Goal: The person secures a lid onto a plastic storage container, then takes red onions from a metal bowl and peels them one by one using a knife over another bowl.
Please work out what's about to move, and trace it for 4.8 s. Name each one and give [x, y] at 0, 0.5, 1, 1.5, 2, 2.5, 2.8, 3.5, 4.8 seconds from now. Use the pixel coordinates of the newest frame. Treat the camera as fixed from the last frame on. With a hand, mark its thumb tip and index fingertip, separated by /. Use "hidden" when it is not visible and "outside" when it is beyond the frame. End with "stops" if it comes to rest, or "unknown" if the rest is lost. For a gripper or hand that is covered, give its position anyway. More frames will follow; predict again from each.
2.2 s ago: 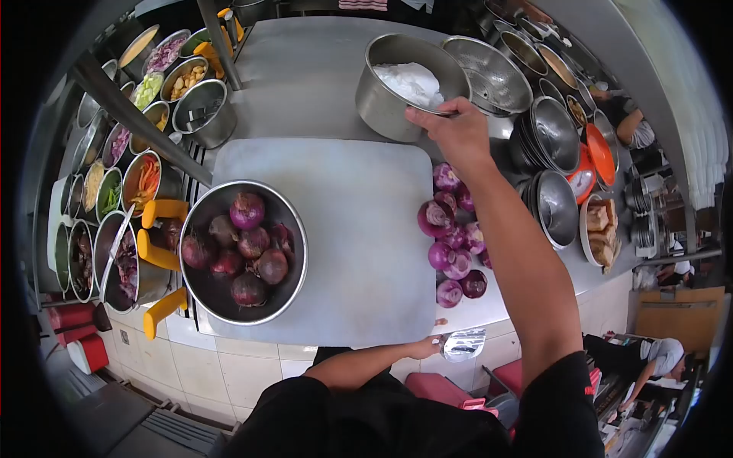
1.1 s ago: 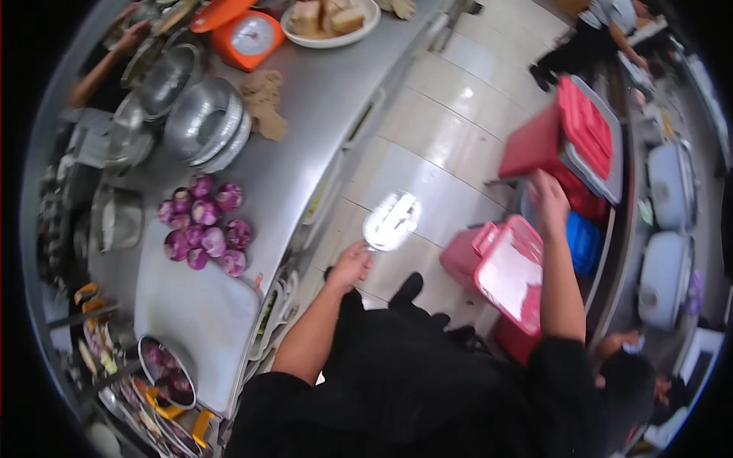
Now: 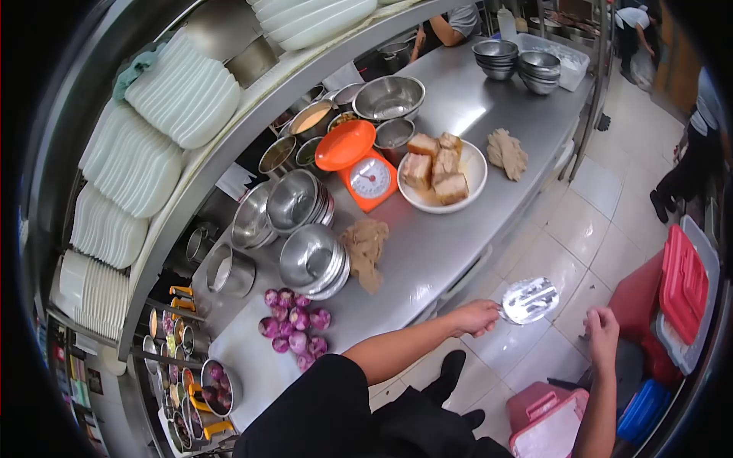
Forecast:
left hand: [497, 316]/[502, 312] [527, 290]/[530, 291] [521, 293]/[530, 291] [527, 296]/[531, 298] [528, 286]/[536, 288] [530, 289]/[532, 290] [529, 289]/[534, 288] [531, 287]/[538, 290] [517, 303]/[523, 294]
right hand: [592, 312]/[591, 312] [490, 161]/[494, 157] [489, 149]/[496, 143] [487, 151]/[500, 129] stops

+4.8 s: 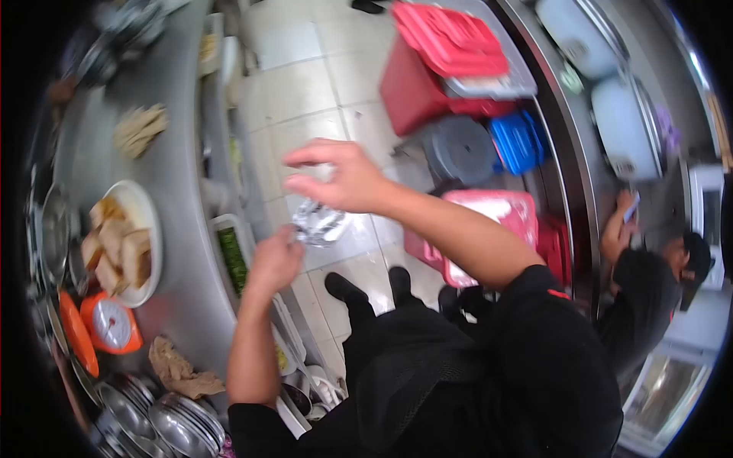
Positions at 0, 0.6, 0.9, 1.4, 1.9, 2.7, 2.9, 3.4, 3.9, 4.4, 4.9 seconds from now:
metal scoop: [318, 221] [453, 238] [462, 235] [462, 235] hidden hidden hidden hidden hidden hidden hidden
pink plastic lid: [450, 40] [450, 40] [450, 40] [450, 40] [447, 41] [469, 100] [465, 149] [476, 232] [473, 234] [490, 229] [522, 208]
pink plastic storage container: [481, 229] [473, 235] [470, 233] [469, 248] [469, 248] [469, 248] [469, 248] [469, 248] [441, 237] [465, 237] [509, 223]
left hand: [297, 245]/[293, 228] [474, 242]/[465, 235] [502, 221]/[472, 203] [346, 215]/[327, 223] [304, 229]/[292, 232] [402, 92]/[409, 114] [417, 139]/[423, 149] [482, 186]/[463, 188] [468, 192]/[445, 194] [479, 191]/[458, 200] [518, 174]/[505, 182]
right hand: [299, 176]/[294, 154] [526, 265]/[523, 266] [527, 235]/[524, 235] [491, 97]/[468, 101] [474, 62]/[455, 57] [511, 165]/[503, 156] [517, 224]/[508, 218] [478, 282]/[465, 283] [479, 280]/[462, 279] [498, 272]/[486, 270] [546, 237]/[532, 242]

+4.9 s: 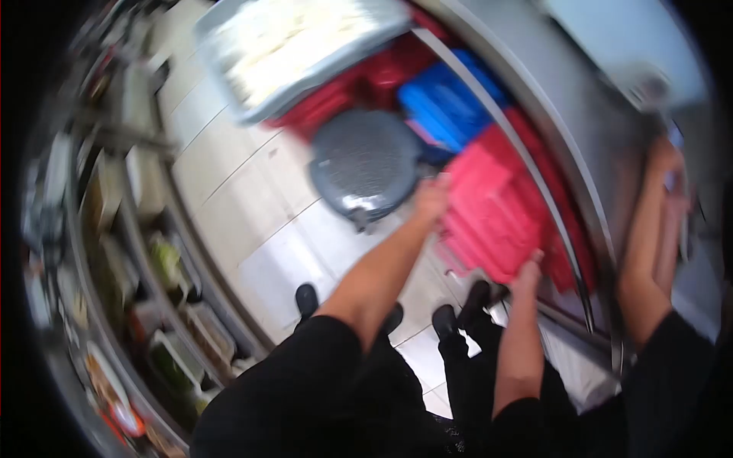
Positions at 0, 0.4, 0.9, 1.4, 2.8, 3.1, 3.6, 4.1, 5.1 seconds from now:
pink plastic lid: [495, 206] [498, 191] hidden hidden hidden hidden hidden hidden hidden
pink plastic storage container: [487, 229] [463, 216] [398, 332] hidden hidden hidden hidden hidden hidden
left hand: [447, 175]/[438, 190] [271, 322]/[263, 317] outside outside outside outside outside outside outside
right hand: [541, 248]/[524, 253] [514, 239]/[514, 250] [401, 335]/[400, 320] outside outside outside outside outside outside

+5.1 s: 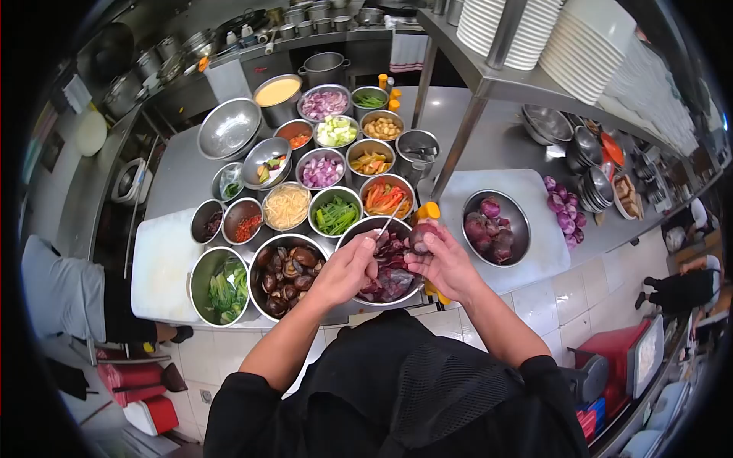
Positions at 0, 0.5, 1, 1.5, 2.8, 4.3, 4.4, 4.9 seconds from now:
small steel knife: [385, 227] [417, 263] [399, 241] [410, 252] hidden [378, 213] [373, 223] [418, 258]
red onion: [423, 238] [410, 253] [409, 257] [404, 261] [382, 265] [414, 262] [416, 259] [417, 255]
left hand: [371, 242]/[378, 238] [397, 275]/[395, 245] [384, 256]/[393, 245] [385, 268]/[390, 248] [364, 259]/[374, 242] [363, 230]/[364, 223] [363, 234]/[360, 224] [394, 272]/[395, 248]
right hand: [427, 239]/[419, 225] [407, 275]/[403, 244] [405, 277]/[402, 242] [399, 276]/[397, 241] [394, 258]/[385, 254] [421, 266]/[416, 239] [421, 266]/[418, 236] [408, 271]/[415, 240]

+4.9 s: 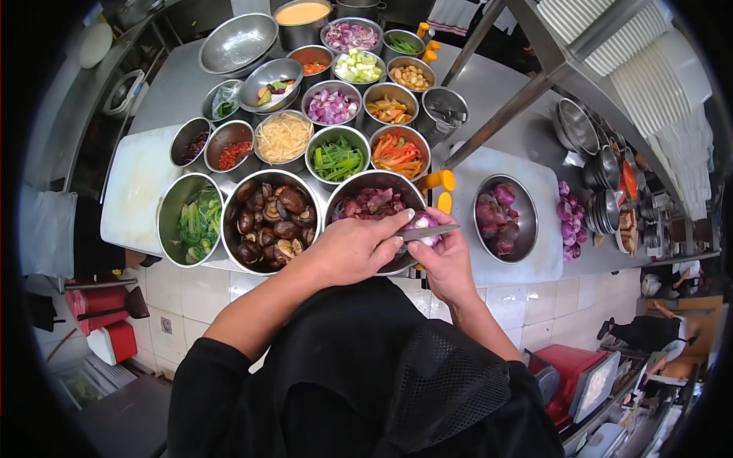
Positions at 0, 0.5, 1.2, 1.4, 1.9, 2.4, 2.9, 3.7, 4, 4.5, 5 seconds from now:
small steel knife: [424, 232] [395, 189] [433, 239] [428, 224] [423, 231] [409, 206] [422, 228] [405, 220] [378, 221] [386, 222] [397, 213]
red onion: [425, 229] [425, 236] [425, 236] [426, 243] [430, 246] [433, 246] [429, 243] [434, 247] [569, 247] [583, 261] [586, 252]
left hand: [397, 245]/[403, 216] [377, 208]/[376, 194] [404, 246]/[414, 225] [399, 240]/[412, 220] [402, 245]/[406, 225] [386, 224]/[392, 214] [397, 240]/[393, 215] [384, 239]/[390, 221] [364, 248]/[367, 217] [377, 252]/[370, 217] [397, 228]/[373, 211]
right hand: [411, 245]/[426, 211] [421, 247]/[428, 213] [416, 248]/[426, 219] [414, 251]/[426, 220] [417, 255]/[431, 225] [427, 259]/[435, 226] [428, 255]/[435, 215] [429, 271]/[432, 222] [564, 245]/[572, 230] [583, 255]/[585, 264] [539, 220]/[544, 208]

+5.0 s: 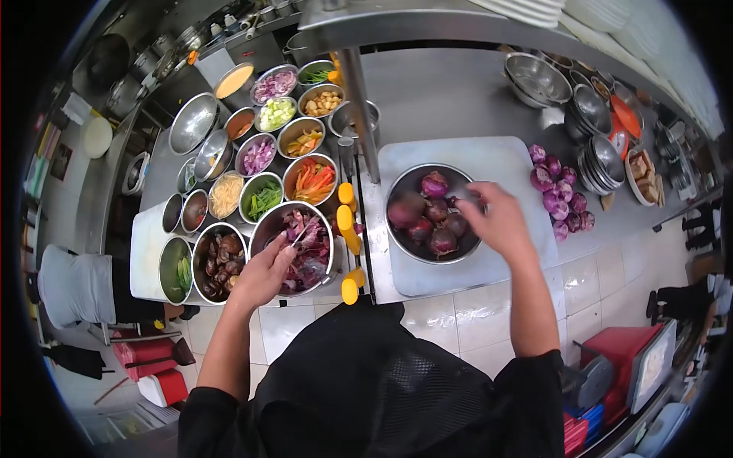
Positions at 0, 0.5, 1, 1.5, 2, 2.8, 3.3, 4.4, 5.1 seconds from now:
small steel knife: [299, 237] [270, 235] [253, 265] [268, 232] [269, 239] [281, 253] [277, 245] [281, 261] [275, 230]
red onion: [434, 184] [426, 176] [286, 255] [276, 271] [308, 246] [305, 257] [304, 259] [302, 254] [300, 260]
left hand: [290, 251]/[283, 240] [256, 266]/[264, 241] [235, 280]/[244, 255] [252, 253]/[260, 243] [250, 252]/[265, 232] [261, 267]/[269, 239] [258, 264]/[269, 241] [260, 277]/[272, 250] [258, 252]/[274, 236]
right hand: [463, 203]/[472, 186] [406, 190]/[421, 159] [259, 273]/[276, 239] [257, 288]/[265, 253] [284, 259]/[298, 226] [279, 268]/[292, 236] [281, 271]/[294, 239] [284, 268]/[294, 240] [288, 273]/[292, 239]

